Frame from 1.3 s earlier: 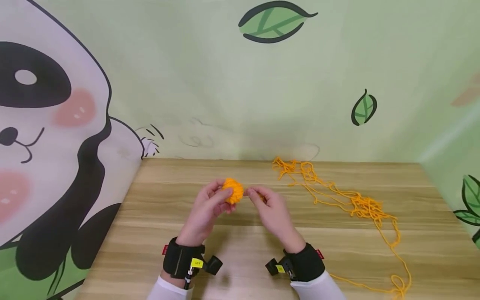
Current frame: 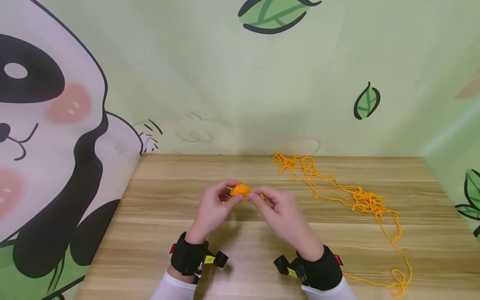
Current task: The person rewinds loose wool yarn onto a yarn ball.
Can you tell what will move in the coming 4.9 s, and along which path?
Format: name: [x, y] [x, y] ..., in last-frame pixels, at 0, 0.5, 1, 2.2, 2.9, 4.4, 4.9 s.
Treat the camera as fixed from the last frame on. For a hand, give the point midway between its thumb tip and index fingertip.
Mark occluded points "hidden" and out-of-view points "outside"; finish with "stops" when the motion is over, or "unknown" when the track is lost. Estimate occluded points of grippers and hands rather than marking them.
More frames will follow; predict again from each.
orange yarn ball: [241, 192] [250, 210] [253, 223] [239, 184] [238, 185] [251, 208] [246, 197]
left hand: [241, 188] [248, 206] [250, 216] [231, 181] [234, 183] [244, 203] [238, 193]
right hand: [246, 196] [256, 185] [254, 183] [237, 201] [240, 211] [251, 190] [248, 198]

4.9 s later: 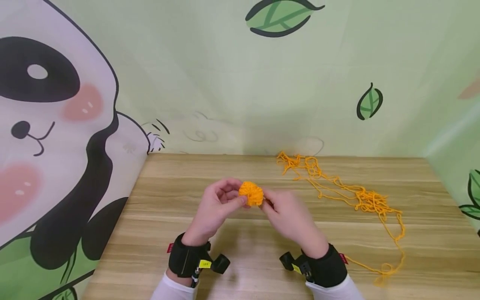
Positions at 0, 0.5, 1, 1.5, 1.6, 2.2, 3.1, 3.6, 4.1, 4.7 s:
orange yarn ball: [251, 194] [245, 186] [245, 186] [250, 194] [251, 196] [255, 202] [254, 200] [248, 186] [251, 189] [256, 198]
right hand: [253, 196] [246, 210] [244, 214] [253, 201] [254, 198] [257, 189] [256, 193] [245, 207] [248, 206] [258, 194]

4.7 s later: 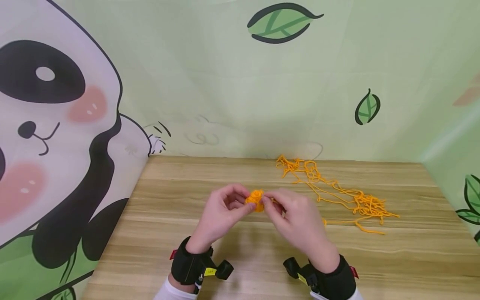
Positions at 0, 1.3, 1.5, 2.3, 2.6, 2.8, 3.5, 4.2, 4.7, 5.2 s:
orange yarn ball: [256, 200] [260, 206] [255, 197] [248, 190] [249, 192] [250, 194] [258, 208] [261, 212] [248, 191] [247, 187]
loose orange yarn: [363, 204] [363, 205] [363, 205] [363, 205] [364, 205] [364, 205] [363, 205] [363, 204] [356, 203] [352, 205]
left hand: [249, 198] [249, 202] [245, 194] [239, 188] [240, 190] [242, 192] [250, 204] [250, 206] [238, 187] [239, 187]
right hand: [258, 196] [258, 194] [254, 203] [249, 211] [251, 209] [254, 205] [261, 193] [258, 196] [246, 209] [247, 217]

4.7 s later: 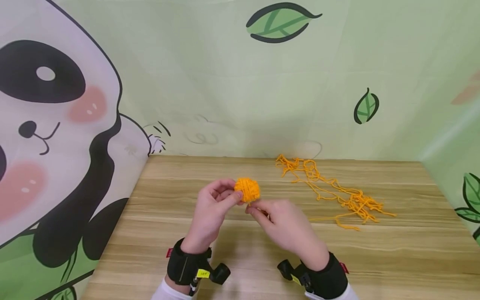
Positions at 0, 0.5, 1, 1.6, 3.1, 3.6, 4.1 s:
orange yarn ball: [247, 190] [246, 187] [254, 199] [260, 208] [250, 188] [261, 208] [263, 212]
left hand: [238, 186] [238, 186] [247, 197] [250, 203] [241, 188] [252, 204] [251, 207]
right hand: [245, 208] [246, 215] [256, 198] [260, 191] [248, 212] [262, 195] [261, 191]

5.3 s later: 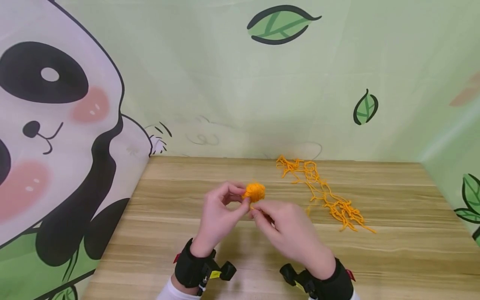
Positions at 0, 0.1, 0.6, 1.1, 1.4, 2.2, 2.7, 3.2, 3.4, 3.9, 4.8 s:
orange yarn ball: [255, 193] [257, 194] [263, 212] [263, 211] [250, 192] [258, 197] [264, 211] [261, 208] [249, 194] [247, 193] [262, 206]
left hand: [244, 194] [247, 197] [251, 212] [248, 209] [240, 193] [248, 201] [252, 212] [246, 207] [238, 195] [236, 194] [258, 199]
right hand: [250, 210] [252, 205] [261, 194] [259, 194] [251, 209] [254, 204] [262, 195] [261, 198] [255, 209] [257, 207] [261, 188]

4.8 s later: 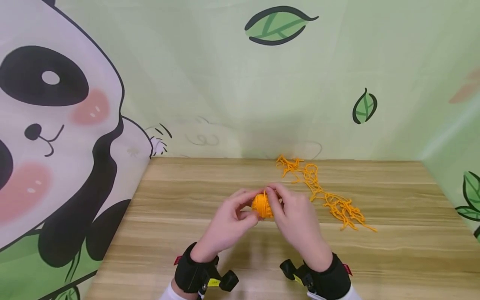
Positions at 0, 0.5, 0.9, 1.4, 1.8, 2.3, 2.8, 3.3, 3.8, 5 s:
orange yarn ball: [262, 206] [260, 213] [255, 201] [240, 185] [246, 192] [252, 205] [256, 214] [252, 200] [242, 187] [257, 206]
left hand: [258, 199] [259, 201] [251, 196] [237, 184] [243, 191] [248, 203] [252, 210] [246, 198] [237, 187] [248, 204]
right hand: [261, 188] [259, 190] [258, 190] [244, 213] [252, 201] [254, 199] [254, 198] [255, 198] [245, 216] [257, 199]

